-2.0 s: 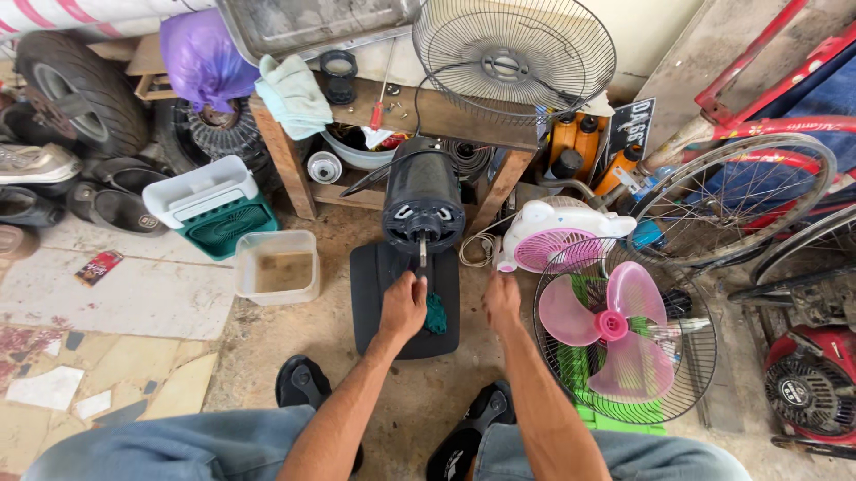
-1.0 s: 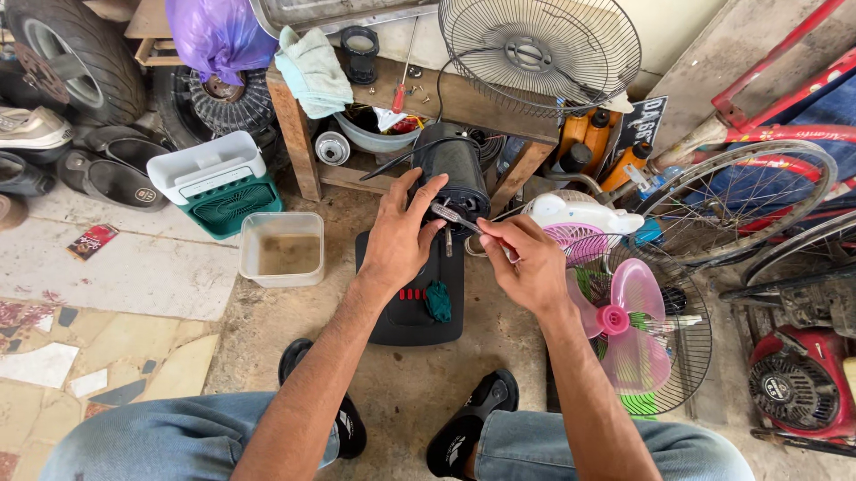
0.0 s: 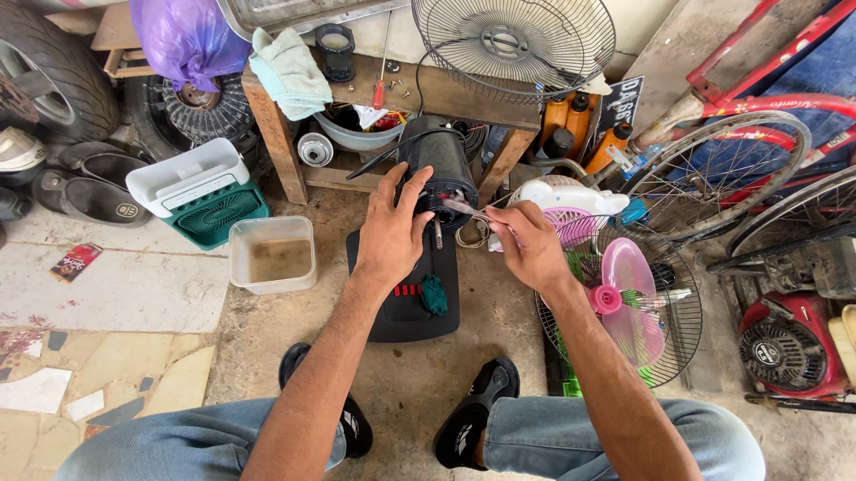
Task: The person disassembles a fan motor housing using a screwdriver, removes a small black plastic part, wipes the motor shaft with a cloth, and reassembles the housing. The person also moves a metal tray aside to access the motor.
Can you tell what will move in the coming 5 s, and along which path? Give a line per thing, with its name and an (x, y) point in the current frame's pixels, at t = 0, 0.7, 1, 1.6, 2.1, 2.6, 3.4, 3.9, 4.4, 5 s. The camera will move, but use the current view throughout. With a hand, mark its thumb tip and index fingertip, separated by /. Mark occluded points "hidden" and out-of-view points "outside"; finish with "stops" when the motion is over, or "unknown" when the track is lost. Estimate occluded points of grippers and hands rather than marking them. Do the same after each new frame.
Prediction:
red and clear toothbrush: (483, 216) (479, 224) (465, 250) (485, 240) (476, 242) (486, 236) (477, 225) (469, 193) (440, 189) (426, 205)
left hand: (429, 214)/(428, 167) (430, 214)/(427, 169) (429, 212)/(427, 169) (432, 214)/(431, 169) (431, 212)/(427, 166) (432, 214)/(428, 169) (433, 217)/(427, 171) (412, 213)/(403, 179) (407, 213)/(399, 204) (404, 215)/(399, 204)
right hand: (494, 223)/(491, 208) (488, 246)/(485, 234) (470, 259)/(468, 251) (491, 249)/(494, 238) (483, 254)/(485, 243) (487, 250)/(488, 239) (490, 236)/(484, 222) (483, 196)/(478, 190) (460, 187)/(455, 184) (459, 199)/(443, 192)

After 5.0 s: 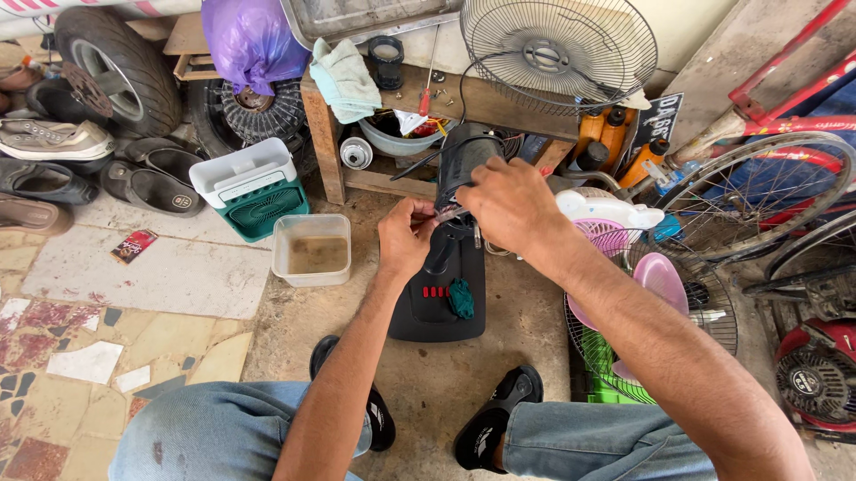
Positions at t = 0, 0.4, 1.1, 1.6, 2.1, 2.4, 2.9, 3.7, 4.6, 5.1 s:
red and clear toothbrush: (457, 210) (470, 202) (409, 200) (413, 235) (417, 245) (424, 239) (420, 240) (427, 239) (433, 231) (430, 226)
left hand: (434, 220)/(430, 209) (431, 219)/(425, 212) (424, 205)/(429, 209) (410, 241)/(411, 250) (414, 248)/(417, 262) (420, 244)/(421, 258) (416, 247)/(414, 263) (421, 243)/(423, 263) (427, 237)/(421, 256) (425, 235)/(417, 253)
right hand: (490, 205)/(475, 198) (496, 208)/(493, 203) (492, 202)/(498, 196) (482, 192)/(478, 164) stops

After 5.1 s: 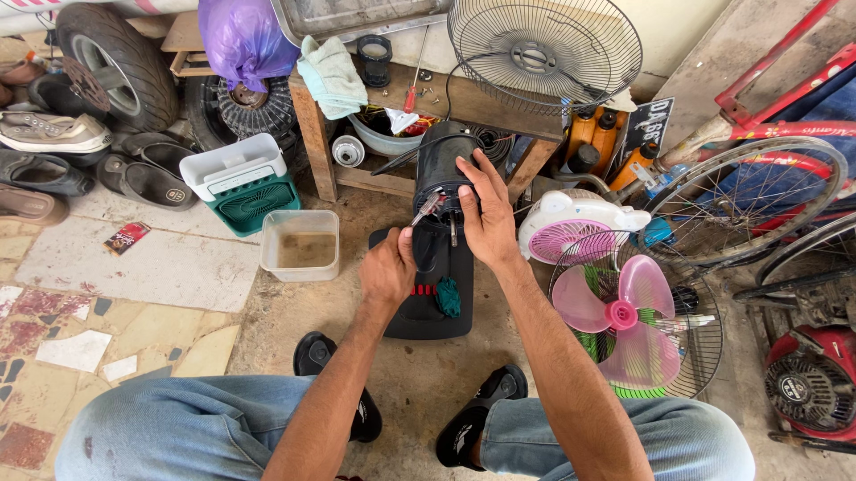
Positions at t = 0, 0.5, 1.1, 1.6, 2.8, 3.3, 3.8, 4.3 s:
red and clear toothbrush: (415, 222) (402, 223) (416, 245) (453, 252) (492, 259) (495, 238) stops
left hand: (408, 230)/(402, 249) (398, 230)/(390, 240) (411, 250)/(401, 259) (446, 264)/(437, 268) (468, 231)/(455, 254) (450, 203)/(447, 232) (445, 205)/(443, 229) (443, 206)/(443, 230)
right hand: (463, 188)/(460, 161) (463, 187)/(462, 160) (465, 189)/(463, 161) (471, 281)/(462, 266) (502, 257)/(487, 254) (499, 249)/(488, 248) (499, 244)/(494, 243) (500, 247)/(495, 246)

